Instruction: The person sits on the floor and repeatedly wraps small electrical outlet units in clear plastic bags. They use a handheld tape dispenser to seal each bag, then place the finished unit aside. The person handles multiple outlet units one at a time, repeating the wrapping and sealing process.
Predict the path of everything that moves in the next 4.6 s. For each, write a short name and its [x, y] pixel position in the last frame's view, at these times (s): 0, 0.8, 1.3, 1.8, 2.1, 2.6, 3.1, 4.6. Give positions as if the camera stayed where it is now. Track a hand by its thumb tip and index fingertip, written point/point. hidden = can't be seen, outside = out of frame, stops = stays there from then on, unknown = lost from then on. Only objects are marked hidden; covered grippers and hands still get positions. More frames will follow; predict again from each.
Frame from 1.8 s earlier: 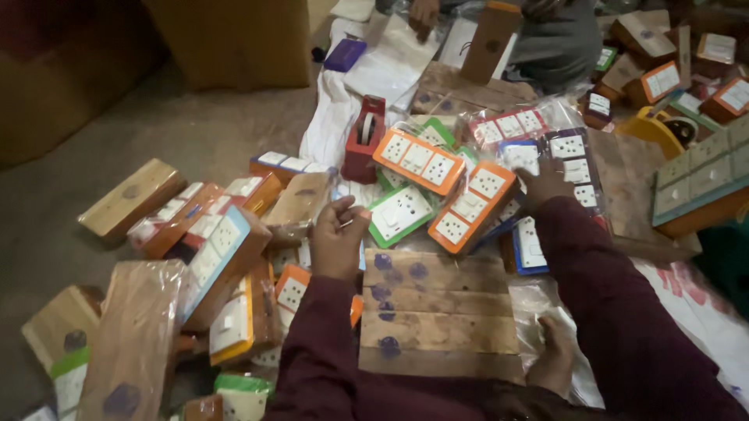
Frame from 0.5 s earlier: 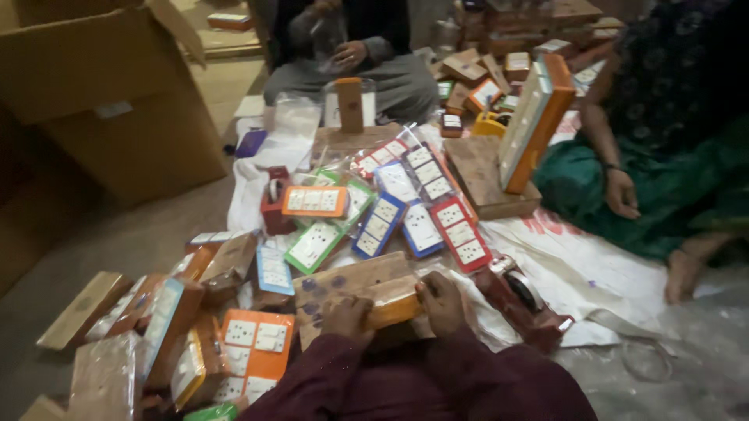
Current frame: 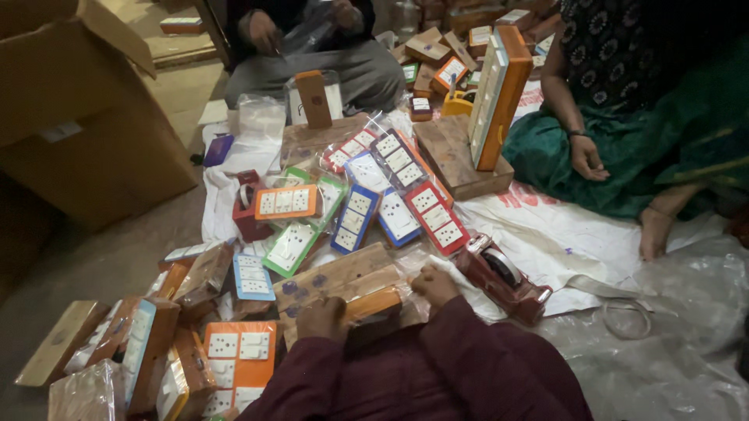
orange outlet unit in clear plastic bag: [373, 308] [374, 310] [370, 307] [369, 311] [375, 310] [374, 308] [365, 311] [394, 282]
left hand: [349, 320]/[343, 307] [351, 320]/[341, 303] [325, 331]/[322, 316] [310, 328]/[305, 321] [359, 328]/[346, 300] [348, 311]/[353, 311] [350, 315]/[354, 302] [371, 278]/[372, 280]
right hand: [407, 272]/[411, 272] [410, 271]/[410, 277] [413, 268]/[410, 270] [422, 262]/[415, 266] [417, 271]/[410, 271] [429, 257]/[431, 256] [374, 316]/[369, 310] [401, 268]/[395, 250]

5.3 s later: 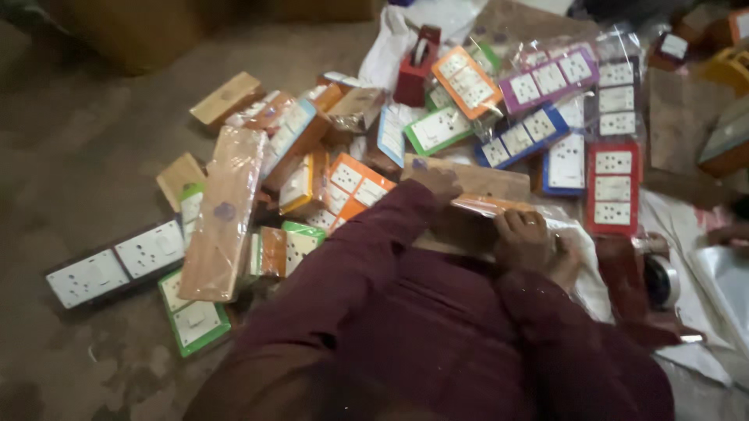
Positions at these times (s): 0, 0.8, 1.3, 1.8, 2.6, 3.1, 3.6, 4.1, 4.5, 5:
orange outlet unit in clear plastic bag: [482, 218] [488, 226] [496, 213] [492, 215] [504, 216] [499, 213] [491, 216] [468, 205] [464, 207] [472, 209]
left hand: [450, 192]/[453, 193] [490, 219]/[495, 190] [484, 211]/[487, 190] [487, 219]/[477, 201] [497, 222]/[489, 197] [488, 211]/[484, 194] [468, 226]/[464, 202] [439, 214]/[437, 185] [436, 216]/[431, 194] [445, 224]/[432, 198]
right hand: [504, 236]/[498, 218] [478, 238]/[491, 219] [570, 218]/[564, 211] [562, 223]/[562, 207] [536, 219]/[528, 217] [510, 217]/[520, 237] [513, 225]/[516, 211] [555, 236]/[568, 221] [535, 249]/[560, 238] [552, 244]/[558, 229]

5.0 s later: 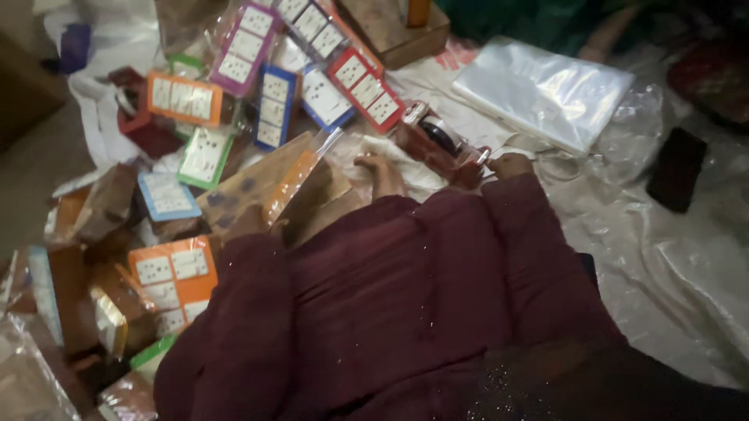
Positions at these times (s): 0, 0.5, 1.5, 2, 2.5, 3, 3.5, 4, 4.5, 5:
orange outlet unit in clear plastic bag: [295, 191] [310, 185] [312, 206] [318, 204] [326, 202] [341, 178] [333, 193] [321, 186] [343, 198] [329, 192]
left hand: [286, 221]/[259, 211] [299, 205]/[279, 193] [300, 240]/[276, 214] [334, 187]/[327, 178] [346, 204]/[331, 176] [338, 196]/[310, 172] [326, 182]/[329, 172] [341, 195]/[298, 159] [336, 213]/[330, 185] [327, 197]/[301, 166]
right hand: [363, 167]/[356, 153] [362, 181]/[357, 176] [350, 162]/[359, 165] [300, 191]/[307, 190] [310, 195]/[305, 186] [373, 127]/[379, 122] [377, 157]/[362, 162] [319, 210]/[316, 181] [352, 200]/[343, 179] [344, 185]/[328, 173]

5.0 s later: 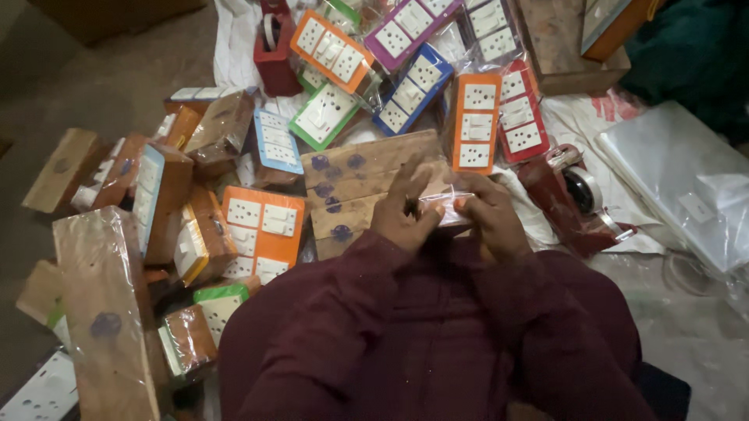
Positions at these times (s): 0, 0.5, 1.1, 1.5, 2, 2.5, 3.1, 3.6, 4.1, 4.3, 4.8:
orange outlet unit in clear plastic bag: [442, 206] [449, 202] [448, 193] [445, 186] [451, 189] [448, 183] [453, 204] [427, 170] [428, 178] [430, 189] [419, 188]
left hand: [438, 210]/[428, 169] [431, 202]/[435, 170] [437, 208]/[439, 190] [436, 201]/[437, 181] [453, 204]/[453, 192] [449, 200]/[446, 193] [442, 201]/[405, 175] [452, 214]/[374, 149] [445, 213]/[435, 171] [440, 211]/[436, 187] [423, 195]/[423, 183]
right hand: [459, 204]/[447, 185] [453, 213]/[445, 197] [594, 214]/[600, 209] [534, 177]/[523, 173] [530, 191]/[512, 189] [463, 177]/[467, 195] [470, 190]/[462, 192] [464, 204]/[472, 172] [450, 208]/[448, 190] [500, 190]/[502, 181] [599, 227]/[600, 215]

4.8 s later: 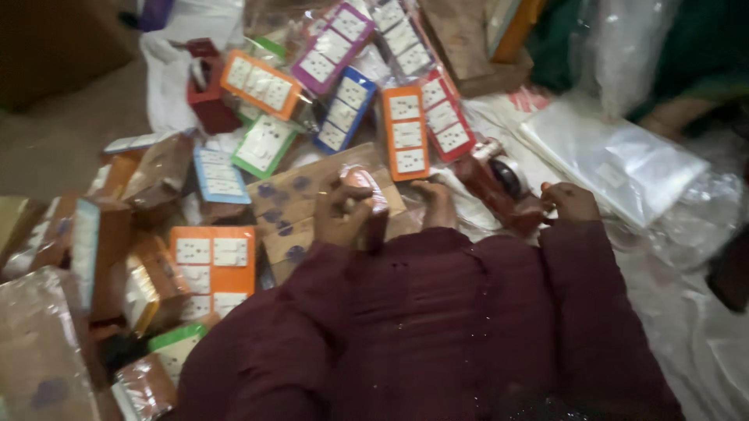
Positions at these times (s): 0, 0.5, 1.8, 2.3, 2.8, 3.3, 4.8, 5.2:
orange outlet unit in clear plastic bag: [364, 201] [361, 201] [376, 197] [372, 195] [403, 206] [382, 198] [359, 208] [366, 204]
left hand: [368, 207]/[366, 196] [363, 204]/[363, 192] [376, 185]/[387, 176] [374, 192]/[349, 147] [393, 181]/[385, 180] [377, 172]/[373, 167] [382, 225]/[350, 184] [407, 224]/[414, 214]
right hand: [537, 210]/[535, 200] [552, 216]/[555, 208] [384, 199]/[382, 183] [380, 218]/[414, 168] [403, 182]/[406, 183] [383, 196]/[380, 184] [536, 226]/[539, 225] [412, 202]/[412, 211]

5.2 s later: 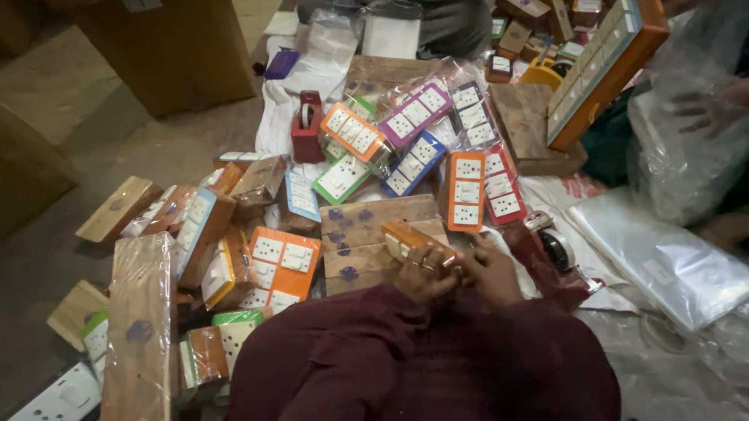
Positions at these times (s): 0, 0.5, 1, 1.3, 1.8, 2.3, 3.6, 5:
orange outlet unit in clear plastic bag: [419, 249] [418, 244] [430, 252] [435, 244] [426, 242] [424, 239] [417, 251] [429, 239]
left hand: [453, 275]/[462, 267] [447, 274]/[451, 263] [438, 269]/[437, 234] [425, 277]/[415, 234] [414, 265]/[405, 249] [414, 263]/[403, 246] [404, 261]/[391, 249] [412, 259]/[400, 239]
right hand: [461, 257]/[459, 266] [450, 252]/[454, 267] [433, 283]/[451, 232] [450, 234]/[465, 223] [575, 283]/[584, 265] [582, 314]/[585, 297] [476, 250]/[487, 244] [557, 280]/[569, 292]

